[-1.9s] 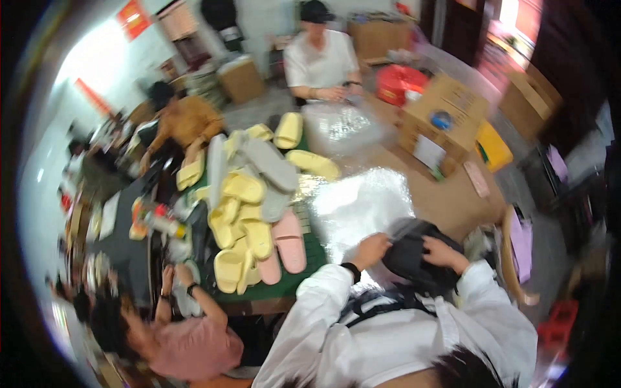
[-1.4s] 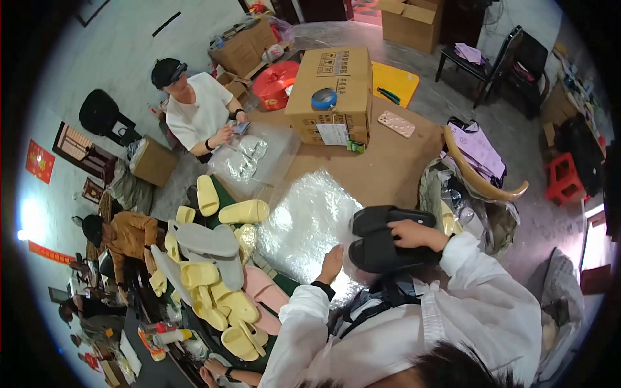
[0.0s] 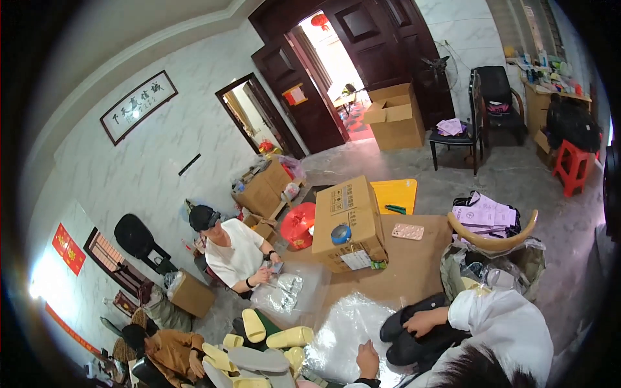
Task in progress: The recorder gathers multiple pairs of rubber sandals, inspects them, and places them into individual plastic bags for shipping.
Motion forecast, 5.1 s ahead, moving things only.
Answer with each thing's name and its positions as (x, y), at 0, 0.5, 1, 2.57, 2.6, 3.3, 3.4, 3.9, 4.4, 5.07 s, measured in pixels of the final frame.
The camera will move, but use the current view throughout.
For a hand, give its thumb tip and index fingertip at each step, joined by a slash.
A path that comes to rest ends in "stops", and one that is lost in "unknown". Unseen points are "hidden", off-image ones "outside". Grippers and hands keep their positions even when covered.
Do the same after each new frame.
pair of black rubber sandals: (417, 332) (398, 334) (397, 331) (379, 333) (381, 333) (384, 329) (381, 331) (378, 338) (378, 331) (366, 325)
clear plastic bag: (354, 338) (351, 332) (350, 334) (363, 315) (366, 315) (356, 304) (346, 306) (355, 331) (343, 351) (338, 352)
left hand: (372, 344)/(371, 341) (380, 342)/(380, 328) (390, 348)/(391, 335) (368, 346)/(358, 334) (368, 345)/(358, 332) (352, 342)/(342, 331) (349, 346)/(340, 335) (369, 346)/(361, 331) (357, 338)/(341, 327) (363, 339)/(346, 333)
right hand: (417, 337)/(413, 333) (404, 346)/(402, 342) (403, 346)/(401, 340) (374, 356)/(374, 350) (373, 356)/(373, 350) (373, 346)/(374, 339) (371, 347)/(373, 340) (381, 356)/(380, 350) (392, 335)/(383, 331) (376, 320)/(371, 316)

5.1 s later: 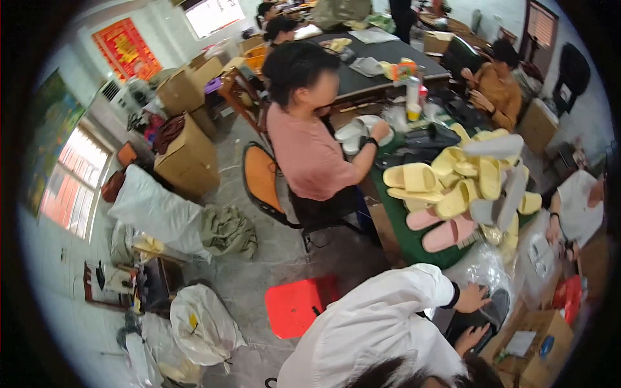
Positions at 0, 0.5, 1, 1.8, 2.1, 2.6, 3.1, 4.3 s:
pair of black rubber sandals: (477, 316) (482, 305) (478, 310) (464, 330) (461, 347) (450, 347) (443, 344) (462, 335)
clear plastic bag: (482, 281) (484, 279) (490, 285) (492, 299) (496, 293) (482, 293) (482, 280) (492, 298)
left hand: (475, 310)/(490, 300) (482, 318)/(498, 312) (473, 304)/(488, 298) (479, 291)/(489, 292) (500, 273)/(505, 271) (463, 293)/(464, 292) (471, 286)/(471, 285) (462, 297)/(481, 301)
right hand: (474, 327)/(479, 325) (474, 318)/(485, 314) (474, 319)/(481, 314) (461, 328)/(463, 331) (458, 350)/(459, 352) (445, 353)/(449, 352) (437, 354)/(444, 349) (450, 336)/(454, 337)

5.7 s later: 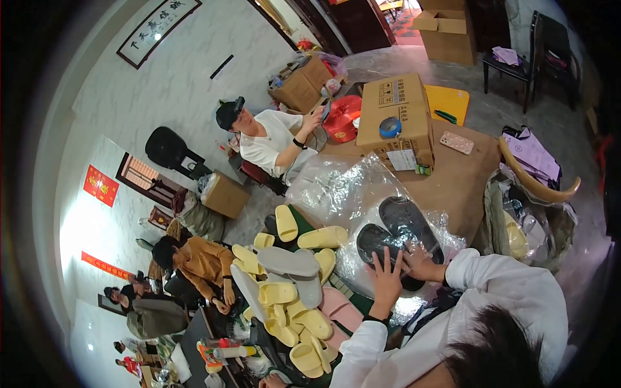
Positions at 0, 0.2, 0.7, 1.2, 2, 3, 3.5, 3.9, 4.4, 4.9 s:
pair of black rubber sandals: (400, 240) (395, 229) (395, 237) (390, 245) (375, 259) (539, 217) (544, 227) (543, 230) (527, 234) (524, 215)
clear plastic bag: (383, 215) (378, 212) (382, 235) (381, 249) (379, 263) (537, 229) (535, 243) (535, 245) (515, 248) (503, 251)
left hand: (396, 273)/(400, 251) (398, 277)/(407, 255) (386, 287)/(382, 267) (390, 279)/(385, 275) (377, 248)/(376, 244) (496, 251)/(481, 246) (498, 257)/(496, 254) (498, 257)/(496, 252) (489, 228)/(489, 237) (477, 257)/(486, 244)
right hand: (401, 264)/(404, 256) (395, 255)/(399, 245) (391, 247)/(396, 238) (387, 255)/(391, 243) (407, 271)/(401, 224) (550, 231)/(552, 225) (530, 249)/(529, 245) (525, 246)/(526, 246) (506, 255)/(511, 246) (492, 274)/(495, 256)

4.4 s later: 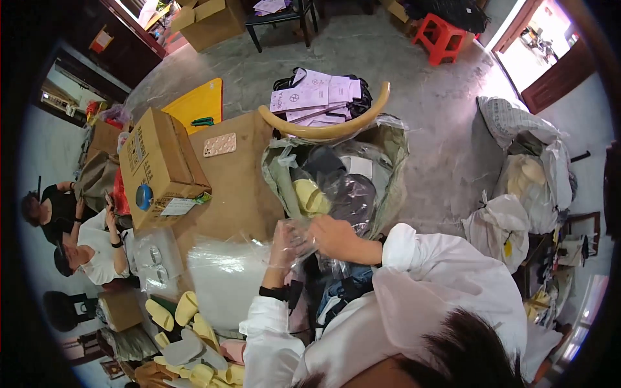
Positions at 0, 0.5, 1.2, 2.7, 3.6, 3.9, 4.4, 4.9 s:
pair of black rubber sandals: (342, 186) (332, 170) stops
clear plastic bag: (328, 221) (312, 238) (291, 238) (251, 277) (231, 281) (233, 291) (228, 280) (225, 204)
left hand: (284, 223)/(296, 222) (289, 261)/(295, 234) (268, 274)/(262, 241) (227, 303)/(228, 295) (208, 310)/(200, 308) (210, 317)/(208, 311) (210, 323)/(199, 320) (249, 269)/(229, 256)
right hand: (318, 241)/(316, 231) (308, 278)/(298, 261) (329, 190)/(324, 185) (247, 231)/(249, 231) (240, 236)/(244, 237) (254, 251)/(258, 254) (248, 249)/(250, 249) (271, 206)/(265, 197)

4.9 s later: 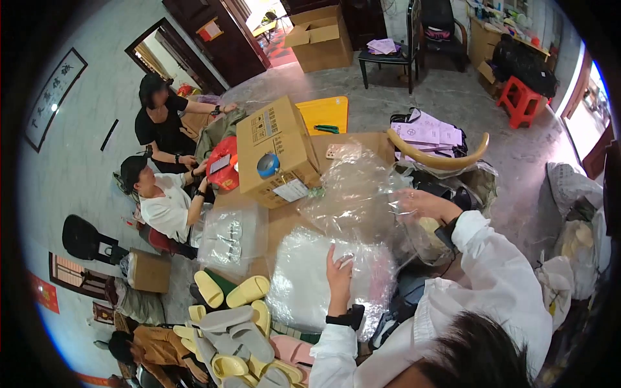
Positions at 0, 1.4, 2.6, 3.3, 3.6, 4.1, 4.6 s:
clear plastic bag: (359, 194) (336, 139) (448, 176) (563, 172) (554, 146) (512, 110) (457, 66)
left hand: (353, 263)/(334, 247) (363, 280)/(341, 265) (417, 280)/(420, 258) (538, 216)/(534, 209) (530, 144)/(521, 151) (496, 114)/(489, 111) (453, 78)/(449, 79)
right hand: (404, 204)/(395, 198) (356, 131)/(369, 121) (487, 148)/(473, 141) (573, 208)/(570, 199) (570, 175)/(566, 167) (527, 109)/(520, 103) (456, 55)/(448, 54)

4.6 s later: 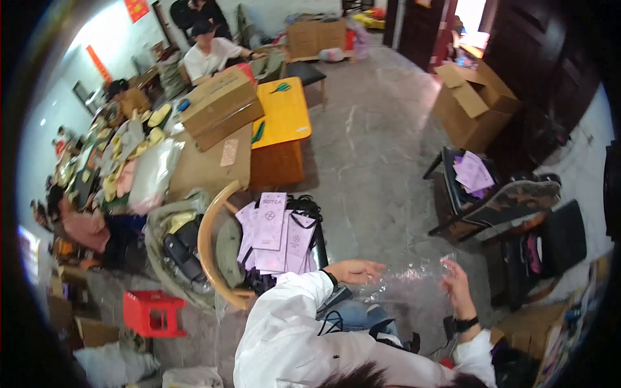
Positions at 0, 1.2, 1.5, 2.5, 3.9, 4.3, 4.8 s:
clear plastic bag: (408, 281) (299, 209) (284, 190) (294, 110) (281, 114) stops
green utility knife: (259, 132) (259, 132) (261, 144) (334, 84) (274, 110) stops
left hand: (377, 273)/(385, 269) (322, 234)/(308, 236) (338, 201)/(322, 203) (275, 123)/(275, 122) (368, 221)/(362, 225) (408, 249)/(400, 253) (377, 322)/(369, 321)
right hand: (444, 279)/(444, 262) (265, 152)/(262, 153) (264, 160)/(263, 160) (341, 91)/(340, 88) (301, 164)/(294, 165) (440, 228)/(442, 253) (453, 306)/(455, 328)

